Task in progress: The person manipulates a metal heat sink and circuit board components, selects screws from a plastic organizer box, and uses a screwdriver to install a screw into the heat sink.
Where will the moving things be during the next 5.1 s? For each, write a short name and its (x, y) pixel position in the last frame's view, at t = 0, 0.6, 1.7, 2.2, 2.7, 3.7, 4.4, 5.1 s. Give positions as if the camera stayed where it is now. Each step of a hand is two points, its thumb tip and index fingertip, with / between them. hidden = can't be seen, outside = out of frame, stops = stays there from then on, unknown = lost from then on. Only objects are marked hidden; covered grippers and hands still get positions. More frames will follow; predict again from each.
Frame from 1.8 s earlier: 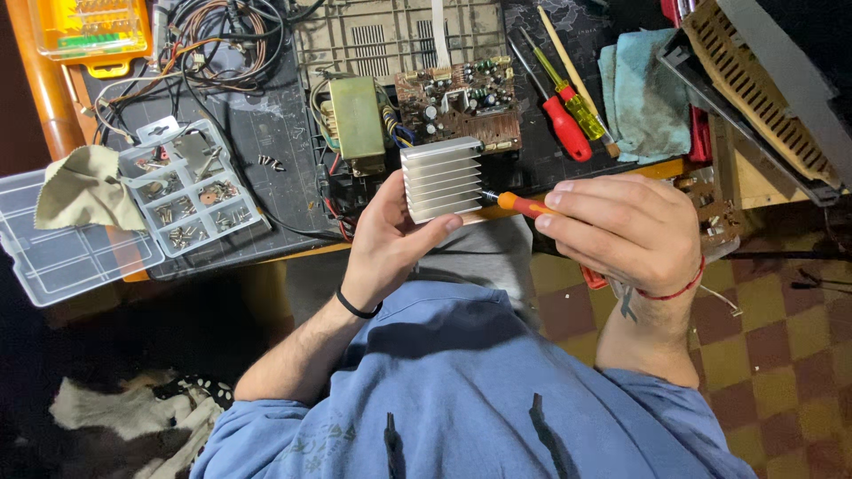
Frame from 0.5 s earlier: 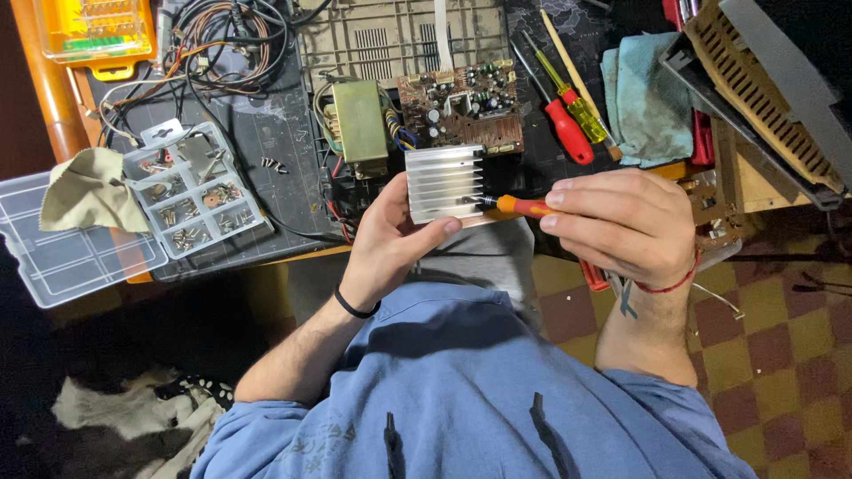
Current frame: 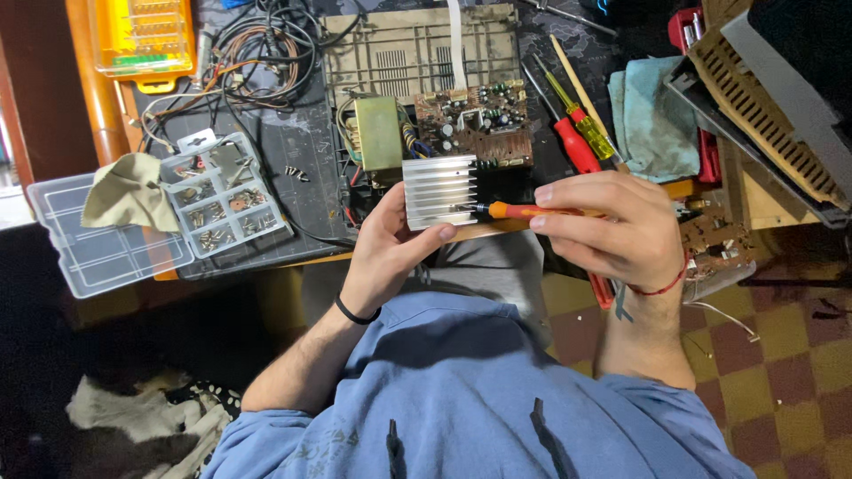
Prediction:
finned aluminum heat sink: (441, 192) (428, 190) (415, 188) (422, 195) (426, 200) (434, 210) stops
red and orange screwdriver: (522, 210) (515, 205) (505, 199) (503, 210) (504, 215) (507, 229) (511, 226) (511, 220)
left hand: (453, 230)/(437, 184) (444, 228)/(425, 179) (440, 224)/(414, 177) (441, 232)/(421, 185) (444, 239)/(424, 192) (445, 251)/(432, 197) stops
right hand: (544, 224)/(536, 226) (513, 211)/(519, 192) (500, 205)/(516, 189) (512, 234)/(519, 235) (509, 245)/(513, 252) (510, 258)/(513, 269) (521, 258)/(518, 268) (514, 244)/(514, 253)

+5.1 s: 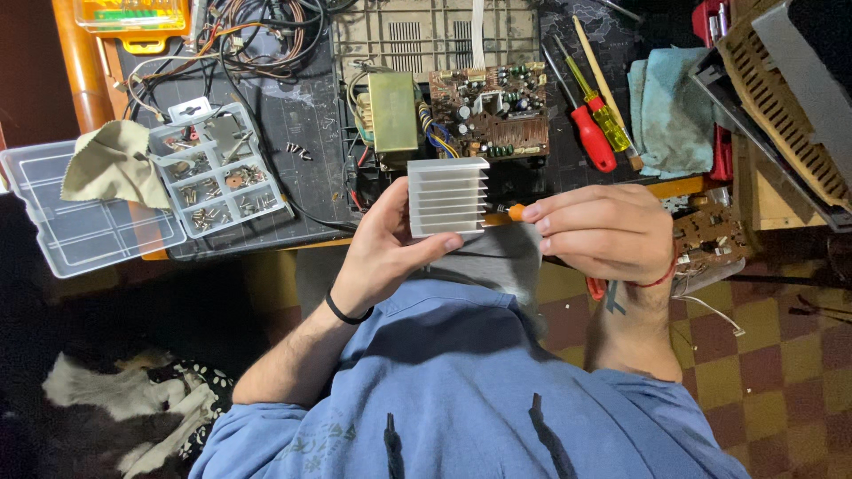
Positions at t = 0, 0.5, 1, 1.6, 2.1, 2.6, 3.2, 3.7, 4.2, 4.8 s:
finned aluminum heat sink: (446, 197) (447, 193) (445, 191) (446, 192) (443, 190) (439, 188) (438, 188) (436, 180) (402, 147) (377, 113)
red and orange screwdriver: (535, 214) (537, 212) (527, 214) (529, 217) (520, 215) (524, 215) (523, 220) (545, 186) (541, 133) (483, 88)
small metal screw: hidden hidden (462, 206) hidden hidden hidden (458, 202) hidden hidden (405, 117)
left hand: (459, 243)/(444, 185) (460, 239)/(446, 182) (457, 233)/(444, 178) (458, 235)/(445, 181) (460, 232)/(440, 179) (455, 228)/(436, 177) (458, 226)/(437, 179) (453, 218)/(425, 156) (427, 193)/(367, 106) (396, 152)/(341, 66)
right hand: (537, 239)/(537, 250) (544, 239)/(537, 248) (531, 240)/(534, 248) (532, 246)/(527, 256) (521, 228)/(526, 226) (505, 226)/(534, 210) (506, 232)/(539, 217) (545, 199)/(576, 174) (562, 142)/(581, 115) (498, 88)/(514, 65)

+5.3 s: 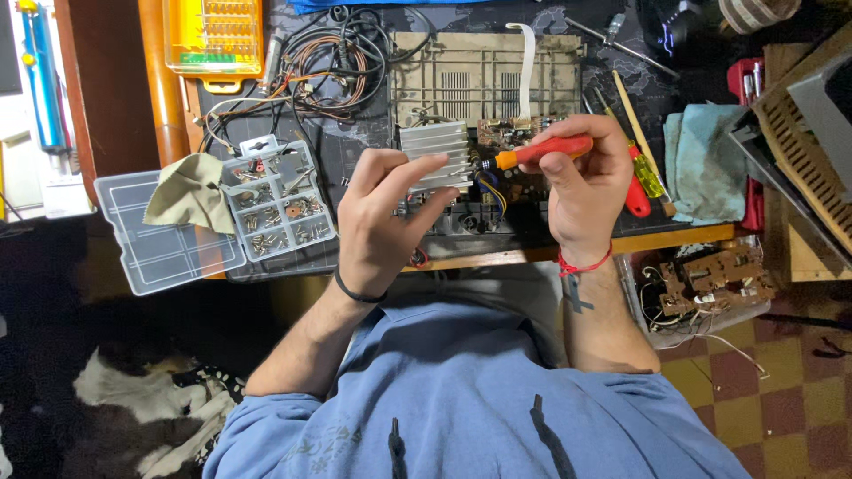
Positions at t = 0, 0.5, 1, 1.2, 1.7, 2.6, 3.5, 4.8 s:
finned aluminum heat sink: (435, 156) (435, 159) (435, 159) (435, 159) (435, 159) (435, 159) (444, 175) (467, 200)
red and orange screwdriver: (532, 153) (544, 172) (552, 189) (548, 197) (546, 193) (546, 184) (568, 178) (560, 218)
small metal screw: (454, 172) (462, 189) (468, 202) (468, 205) (468, 202) (467, 199) hidden hidden
left hand: (453, 188)/(446, 152) (456, 188)/(459, 183) (467, 199)/(467, 198) (463, 199)/(465, 200) (462, 200)/(464, 201) (465, 199)/(464, 187) (454, 210)/(420, 136) (473, 241)/(453, 165)
right hand: (549, 155)/(561, 132) (564, 176)/(579, 154) (558, 197)/(582, 169) (551, 210)/(567, 177) (547, 204)/(556, 174) (543, 192)/(553, 169) (576, 189)/(585, 161) (539, 223)/(563, 208)

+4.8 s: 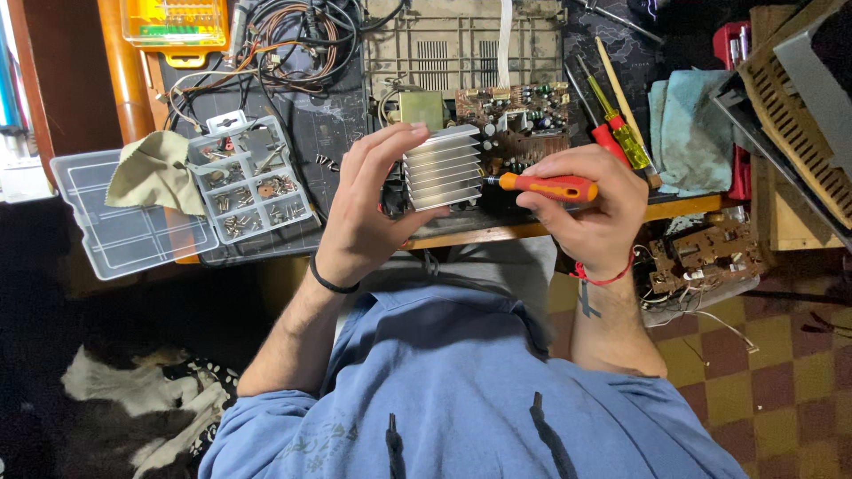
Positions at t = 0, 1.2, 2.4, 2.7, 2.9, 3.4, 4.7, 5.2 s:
red and orange screwdriver: (538, 185) (524, 208) (523, 207) (519, 204) (519, 204) (514, 202) (511, 209) (511, 212)
left hand: (451, 212)/(425, 131) (451, 211)/(429, 132) (454, 218)/(436, 147) (454, 216)/(429, 148) (454, 214)/(429, 148) (455, 214)/(430, 148) (460, 222)/(431, 155) (460, 222)/(434, 154)
right hand: (516, 190)/(541, 174) (506, 212)/(509, 199) (497, 200)/(518, 187) (497, 220)/(517, 196) (511, 207)/(521, 193) (515, 208)/(510, 203) (509, 226)/(514, 221) (507, 232)/(520, 227)

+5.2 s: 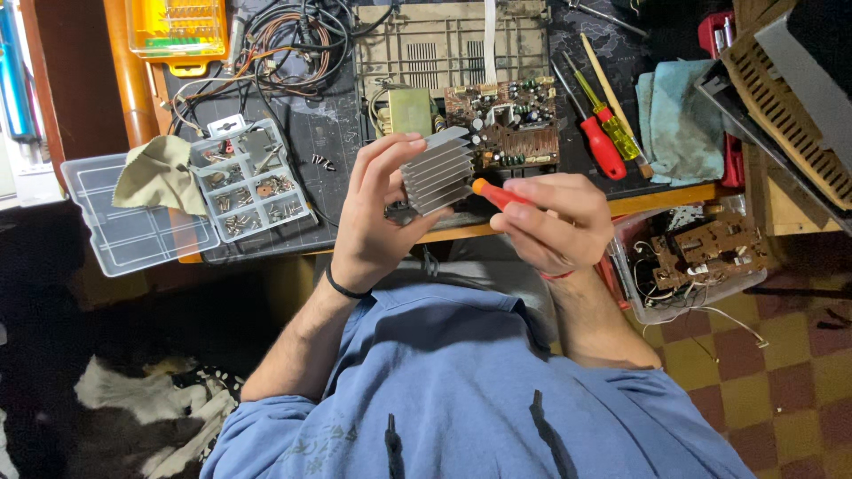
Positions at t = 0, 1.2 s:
left hand: (451, 210)/(421, 142) (440, 204)/(404, 136)

